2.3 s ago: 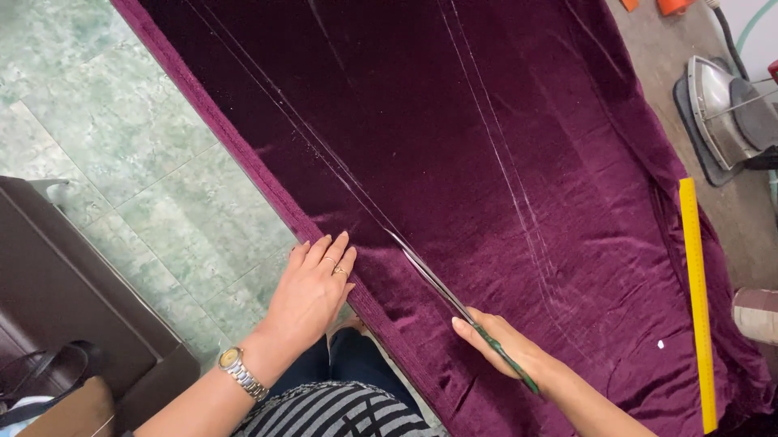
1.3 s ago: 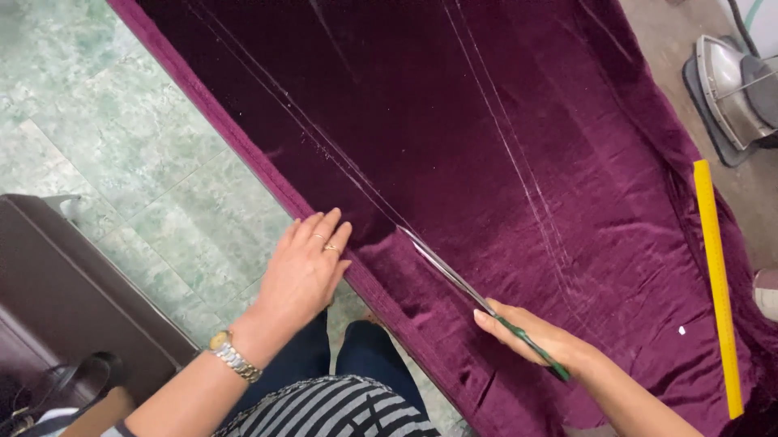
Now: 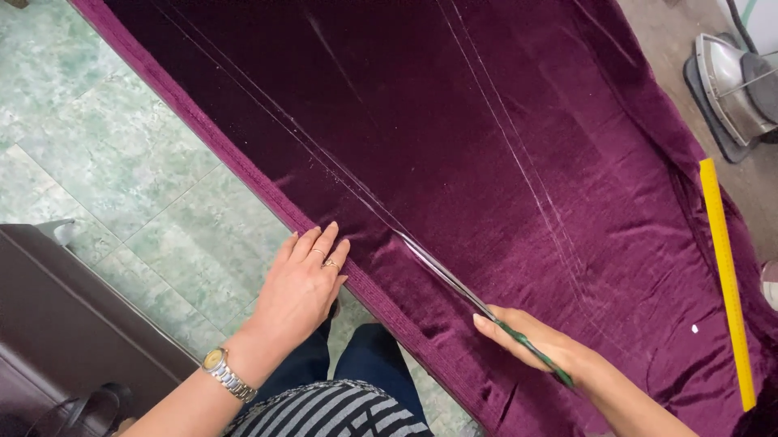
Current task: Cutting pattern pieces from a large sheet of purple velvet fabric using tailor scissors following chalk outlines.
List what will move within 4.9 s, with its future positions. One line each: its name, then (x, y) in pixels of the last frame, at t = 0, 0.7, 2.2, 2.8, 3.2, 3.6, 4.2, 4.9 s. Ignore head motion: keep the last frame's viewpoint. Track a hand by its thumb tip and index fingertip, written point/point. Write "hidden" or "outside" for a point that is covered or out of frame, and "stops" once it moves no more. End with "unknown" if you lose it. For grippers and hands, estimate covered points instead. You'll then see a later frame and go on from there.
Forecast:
green-handled tailor scissors: (486, 312) (465, 294) (431, 259) (427, 254) (408, 236) (406, 234) (385, 211) (376, 203)
left hand: (345, 274)/(346, 240) (342, 276)/(343, 240) (278, 206)/(277, 170) (277, 204)/(277, 170) (275, 204)/(276, 169) (274, 203)/(275, 168) (274, 200)/(270, 161) (216, 135)/(214, 101)
right hand: (476, 323)/(496, 338) (451, 301)/(471, 317) (416, 265)/(439, 281) (413, 261)/(439, 276) (391, 242)/(419, 257) (391, 242)/(417, 258) (369, 219)/(396, 236) (362, 211)/(384, 228)

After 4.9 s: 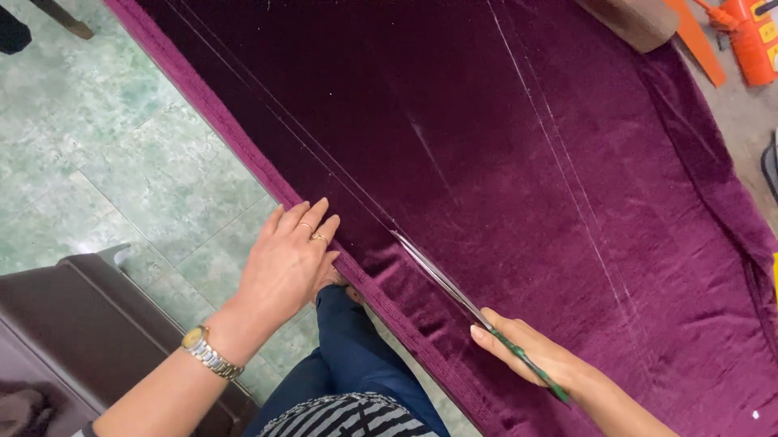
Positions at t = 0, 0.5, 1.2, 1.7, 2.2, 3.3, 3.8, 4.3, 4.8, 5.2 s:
green-handled tailor scissors: (483, 320) (471, 316) (457, 299) (450, 294) (437, 281) (407, 247) (396, 241) (375, 223) (359, 211) (347, 199)
left hand: (336, 253)/(335, 219) (330, 255)/(332, 221) (330, 256)/(330, 218) (302, 228)/(300, 193) (298, 230)/(298, 194) (295, 230)/(294, 193) (292, 230)/(293, 192) (223, 159)/(224, 128) stops
right hand: (472, 331)/(489, 346) (458, 323)/(485, 340) (442, 307)/(468, 323) (437, 303)/(459, 319) (421, 289)/(450, 306) (392, 255)/(418, 274) (380, 250)/(413, 267) (357, 230)/(389, 247) (338, 221)/(378, 244) (330, 206)/(362, 226)

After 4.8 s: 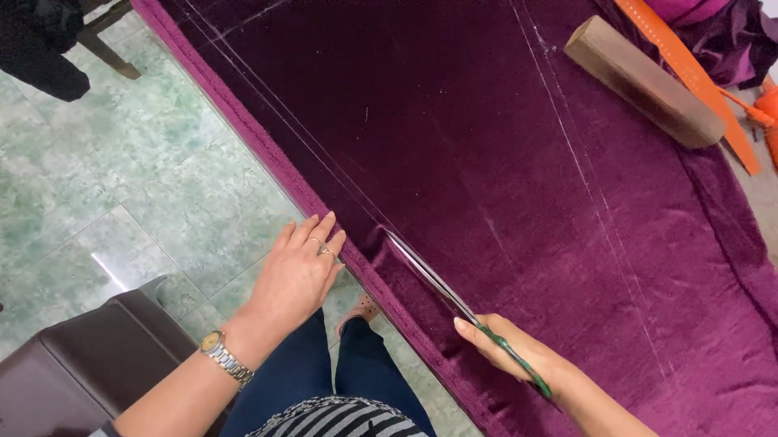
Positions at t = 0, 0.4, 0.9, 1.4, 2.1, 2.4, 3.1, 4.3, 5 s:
green-handled tailor scissors: (470, 316) (455, 300) (455, 297) (437, 274) (419, 248) (415, 244) (396, 232) (361, 206) (351, 195)
left hand: (341, 263)/(342, 233) (341, 263)/(342, 233) (336, 254)/(336, 219) (310, 220)/(310, 189) (308, 215)/(308, 183) (307, 215)/(306, 182) (307, 218)/(304, 183) (246, 166)/(248, 134) (245, 167)/(246, 133)
right hand: (452, 324)/(490, 349) (441, 308)/(469, 326) (441, 311)/(467, 324) (423, 282)/(447, 299) (404, 256)/(429, 271) (398, 252)/(430, 269) (377, 236)/(409, 254) (345, 213)/(371, 231) (331, 201)/(367, 216)

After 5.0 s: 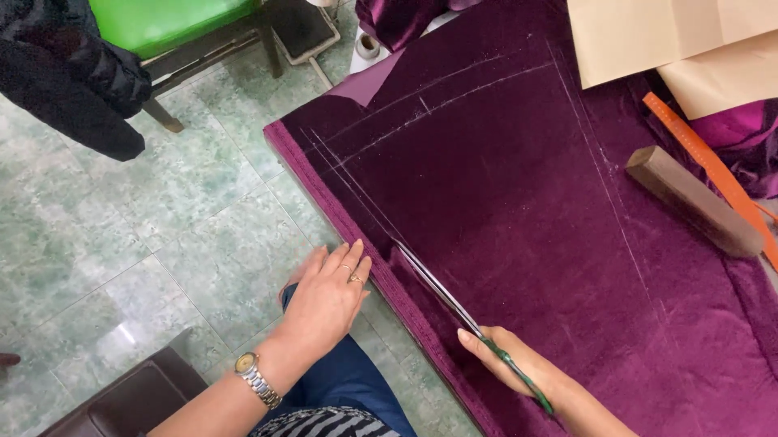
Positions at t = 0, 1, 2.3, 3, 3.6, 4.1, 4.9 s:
green-handled tailor scissors: (475, 329) (459, 298) (424, 254) (417, 245) (411, 239) (401, 235) (385, 219)
left hand: (368, 292)/(367, 258) (341, 246)/(342, 213) (317, 219)/(319, 189) (317, 218)/(319, 187) (318, 220)/(320, 188) (315, 223)/(317, 189) (312, 225)/(316, 190)
right hand: (457, 334)/(493, 352) (444, 304)/(469, 323) (409, 262)/(438, 281) (400, 252)/(427, 265) (393, 246)/(426, 261) (383, 240)/(416, 255) (366, 226)/(392, 242)

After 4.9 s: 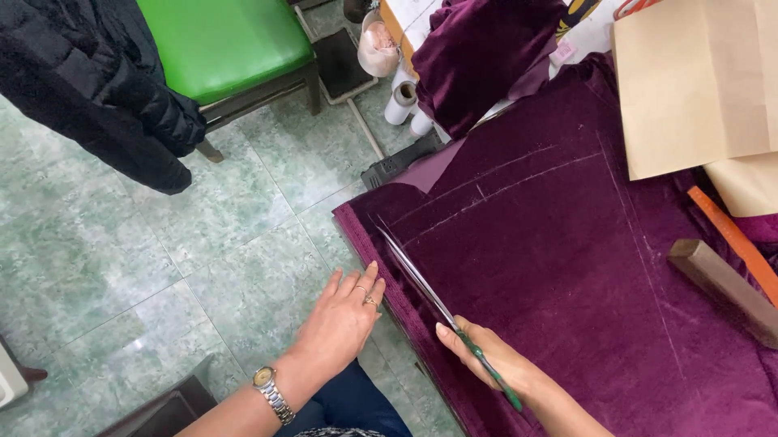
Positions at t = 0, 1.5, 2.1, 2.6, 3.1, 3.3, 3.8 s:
green-handled tailor scissors: (452, 322) (476, 327) (464, 331) (462, 332) (469, 329) (471, 327) (447, 299)
purple velvet sheet with chalk outlines: (596, 310) (596, 310) (601, 300) (600, 296) (604, 294) (602, 288) (601, 283)
left hand: (377, 315)/(382, 280) (327, 209)/(325, 205) (347, 175)/(362, 198) (343, 186)/(346, 182) (343, 189)/(345, 172) stops
right hand: (434, 328)/(459, 346) (461, 336)/(482, 359) (451, 343)/(465, 367) (450, 341)/(468, 365) (458, 338)/(478, 359) (459, 336)/(482, 358) (433, 307)/(445, 329)

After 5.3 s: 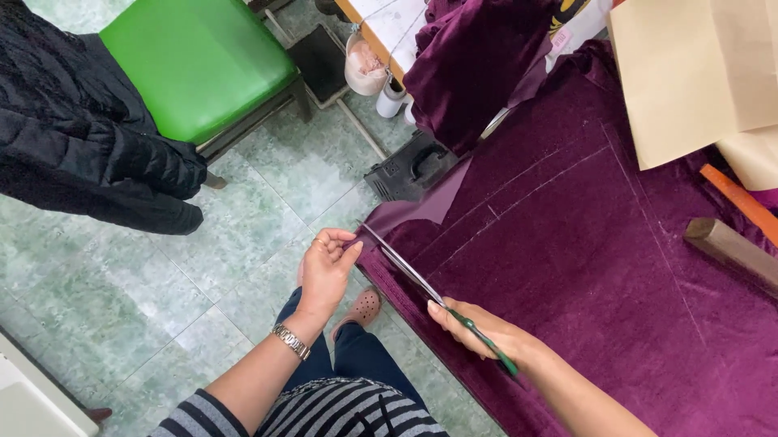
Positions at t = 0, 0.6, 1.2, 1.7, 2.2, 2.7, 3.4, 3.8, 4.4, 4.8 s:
green-handled tailor scissors: (440, 301) (490, 316) outside outside outside outside outside outside outside outside
purple velvet sheet with chalk outlines: (614, 297) (649, 341) (539, 278) (539, 278) (539, 278) (539, 278) (539, 278) outside outside outside
left hand: (360, 244)/(353, 241) (378, 260)/(370, 241) (499, 434)/(520, 423) outside outside outside outside outside outside outside
right hand: (426, 304)/(451, 324) (477, 318)/(487, 346) outside outside outside outside outside outside outside outside

